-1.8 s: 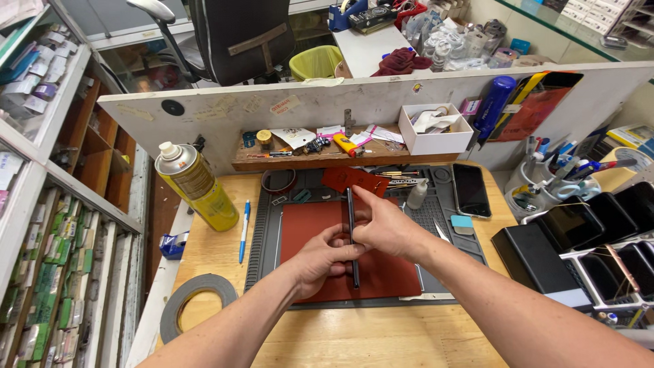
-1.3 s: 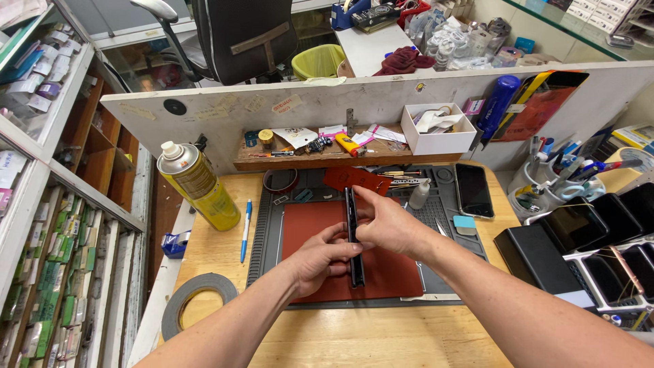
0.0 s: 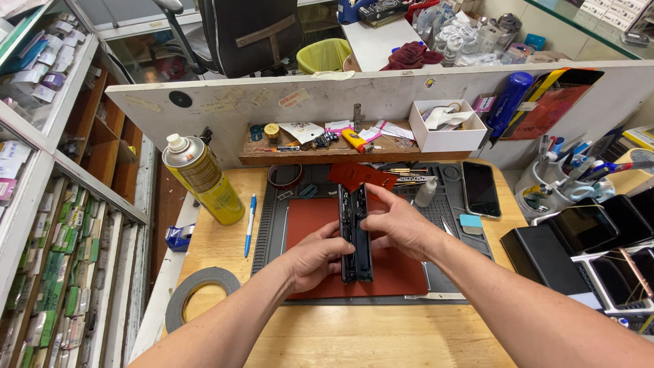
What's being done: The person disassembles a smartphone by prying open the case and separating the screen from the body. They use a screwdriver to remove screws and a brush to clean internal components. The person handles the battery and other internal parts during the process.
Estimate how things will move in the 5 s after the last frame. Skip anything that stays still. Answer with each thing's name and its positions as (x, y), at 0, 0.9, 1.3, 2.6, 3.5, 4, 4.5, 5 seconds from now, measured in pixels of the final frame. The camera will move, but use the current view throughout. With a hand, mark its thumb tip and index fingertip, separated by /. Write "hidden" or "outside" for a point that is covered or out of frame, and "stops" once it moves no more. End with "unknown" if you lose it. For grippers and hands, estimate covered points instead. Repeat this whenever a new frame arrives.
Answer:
smartphone body with exposed internals: (346, 233) (331, 239) (336, 242) (319, 248) (338, 244) (334, 249) (328, 247) (321, 244)
gray phone back cover: (363, 233) (372, 235) (377, 244) (382, 258) (378, 250) stops
blue electric screwdriver: (508, 104) (508, 104) (508, 104) (508, 104) (500, 104) (531, 86) (594, 157) (452, 280)
thin black inner phone plate: hidden (372, 240) (378, 247) (385, 260) stops
left hand: (352, 248)/(358, 223) (338, 247)/(345, 235) (341, 250)/(351, 238) (319, 250)/(319, 239) (333, 244)/(339, 234) (330, 250)/(336, 244) (323, 246)/(329, 241) (317, 246)/(322, 235)
right hand: (362, 225)/(365, 185) (385, 221)/(377, 218) (392, 230)/(383, 223) (404, 242)/(400, 239) (494, 95)/(517, 89) (529, 71)/(557, 64) (640, 144)/(644, 143) (471, 276)/(439, 266)

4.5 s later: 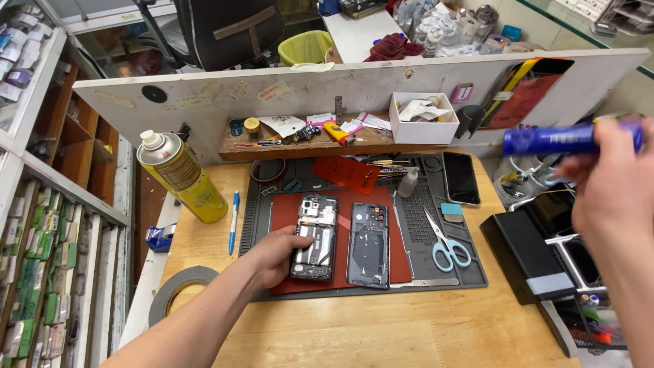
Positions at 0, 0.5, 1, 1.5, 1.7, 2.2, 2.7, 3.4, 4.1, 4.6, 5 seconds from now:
smartphone body with exposed internals: (316, 237) (308, 236) (307, 236) (306, 233) (306, 233) (305, 231) (306, 232) (308, 239) (303, 251) (302, 242) (302, 242)
blue electric screwdriver: (567, 140) (436, 262) (383, 271) (367, 257) (367, 255) (370, 255) (372, 250) (362, 269) (363, 273) (356, 282) (358, 284)
left hand: (310, 236)/(316, 231) (304, 236)/(309, 225) (304, 235)/(309, 228) (304, 235)/(309, 226) (305, 235)/(310, 225) (305, 234)/(310, 225) (304, 234)/(311, 224) (309, 235)/(314, 230) (319, 256)/(283, 235) stops
right hand: (610, 128)/(614, 127) (455, 260)/(424, 252) (359, 270)/(378, 257) (355, 289)/(377, 237) (358, 287)/(379, 236) (364, 287)/(381, 235) (368, 282)/(385, 231) (346, 243)/(355, 247) (344, 244)/(344, 225) (336, 257)/(339, 237) (337, 260)/(341, 238)

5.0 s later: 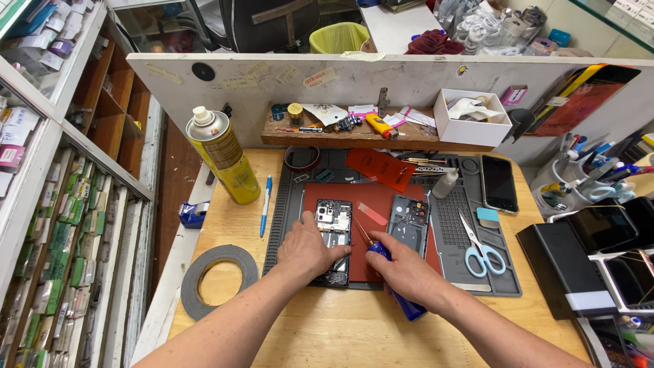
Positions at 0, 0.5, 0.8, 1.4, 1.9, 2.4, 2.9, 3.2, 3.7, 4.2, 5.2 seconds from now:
gray phone back cover: (408, 228) (408, 228) (408, 228) (408, 228) (417, 240) (424, 239) (427, 239) (427, 239) (424, 240) (431, 236) (431, 226)
blue electric screwdriver: (396, 281) (398, 278) (394, 276) (418, 271) (447, 269) (449, 264) (448, 265) (449, 265) (448, 266) (456, 268) hidden
thin black inner phone plate: hidden hidden hidden hidden (399, 243) (398, 245) (399, 244) (399, 245) (397, 245) (404, 241) (407, 231)
left hand: (351, 253)/(311, 225) (350, 255)/(311, 227) (351, 255)/(311, 226) (341, 244)/(309, 224) (379, 225)/(397, 209) (384, 223)/(396, 216) (381, 226)/(392, 203) (379, 227)/(396, 215) (388, 226)/(395, 218) (384, 225)/(378, 209) (394, 246)/(400, 244)
right hand: (368, 256)/(371, 235) (371, 251)/(369, 225) (368, 249)/(365, 223) (387, 254)/(400, 224) (417, 264)/(431, 228) (416, 264)/(430, 228) (415, 265)/(431, 228) (414, 264)/(430, 228) (413, 265)/(429, 229) (423, 257)/(440, 227) (422, 224)/(425, 197)

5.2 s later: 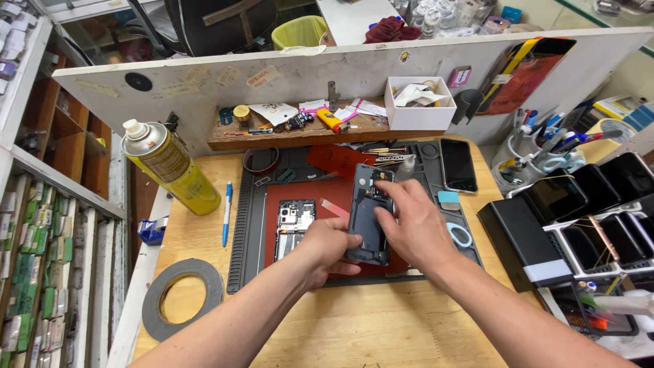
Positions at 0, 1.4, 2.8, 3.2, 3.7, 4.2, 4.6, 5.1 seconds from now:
gray phone back cover: (370, 215) (374, 218) (372, 231) (371, 228) (366, 240) (363, 253) stops
thin black inner phone plate: (368, 221) (372, 224) (371, 231) (371, 229) (379, 195) (383, 205) (374, 203) (373, 202)
left hand: (359, 236)/(366, 234) (361, 236)/(368, 230) (348, 223)/(367, 231) (345, 224)/(364, 232) (349, 252)/(336, 252) (358, 210)/(363, 206) (334, 195)/(353, 207) (318, 198)/(344, 212)
right hand: (381, 212)/(383, 185) (372, 200)/(372, 186) (376, 210)/(372, 199) (377, 211)/(379, 212) (398, 190)/(398, 186) (407, 178)/(391, 174) (390, 194)/(389, 196) (387, 195)/(390, 203)

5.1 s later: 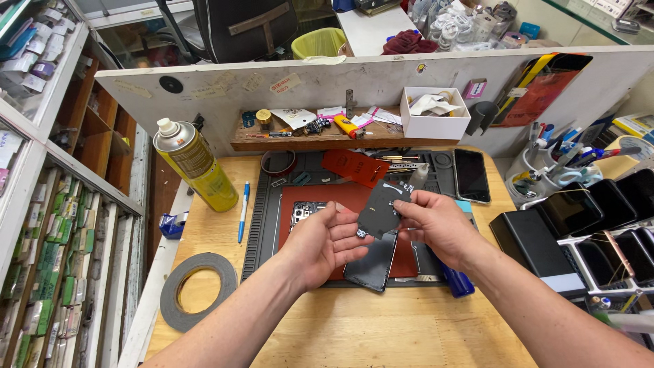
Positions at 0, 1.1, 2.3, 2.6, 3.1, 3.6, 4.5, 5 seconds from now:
gray phone back cover: (372, 257) (372, 257) (372, 257) (372, 257) (372, 257) (372, 247) (334, 210) (307, 205)
blue electric screwdriver: (457, 278) (457, 278) (457, 278) (457, 278) (457, 278) (457, 278) (434, 237) (434, 240)
thin black inner phone plate: (383, 209) (372, 224) (345, 247) (263, 232) (261, 224) (259, 215) stops
left hand: (330, 203)/(355, 217) (354, 250)/(356, 243) (342, 246)/(342, 243) (264, 232)/(268, 229) (260, 202)/(261, 193) (302, 225)/(303, 221) (333, 220)/(341, 203) (312, 196)/(327, 197)
right hand: (398, 203)/(401, 211) (386, 216)/(389, 225) (355, 236)/(354, 239) (348, 251)/(346, 252) (356, 261)/(354, 263) (397, 259)/(406, 266) (420, 246)/(441, 233) (388, 239)/(389, 223)

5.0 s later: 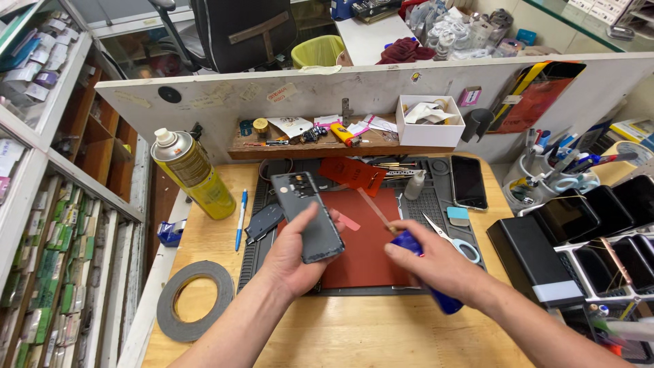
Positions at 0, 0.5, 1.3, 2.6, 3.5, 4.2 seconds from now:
gray phone back cover: (307, 217) (280, 205) (280, 209) (280, 210) (291, 218) (292, 220)
blue electric screwdriver: (426, 270) (366, 316) (370, 319) (390, 303) (377, 294) (378, 300)
left hand: (312, 206)/(327, 208) (246, 196)/(305, 190) (251, 198)/(304, 195) (276, 196)/(307, 202) (290, 203)/(319, 212) (307, 215)/(324, 214)
right hand: (388, 251)/(389, 234) (337, 298)/(322, 266) (341, 289)/(332, 259) (358, 274)/(353, 248) (352, 273)/(347, 240) (353, 273)/(352, 244)

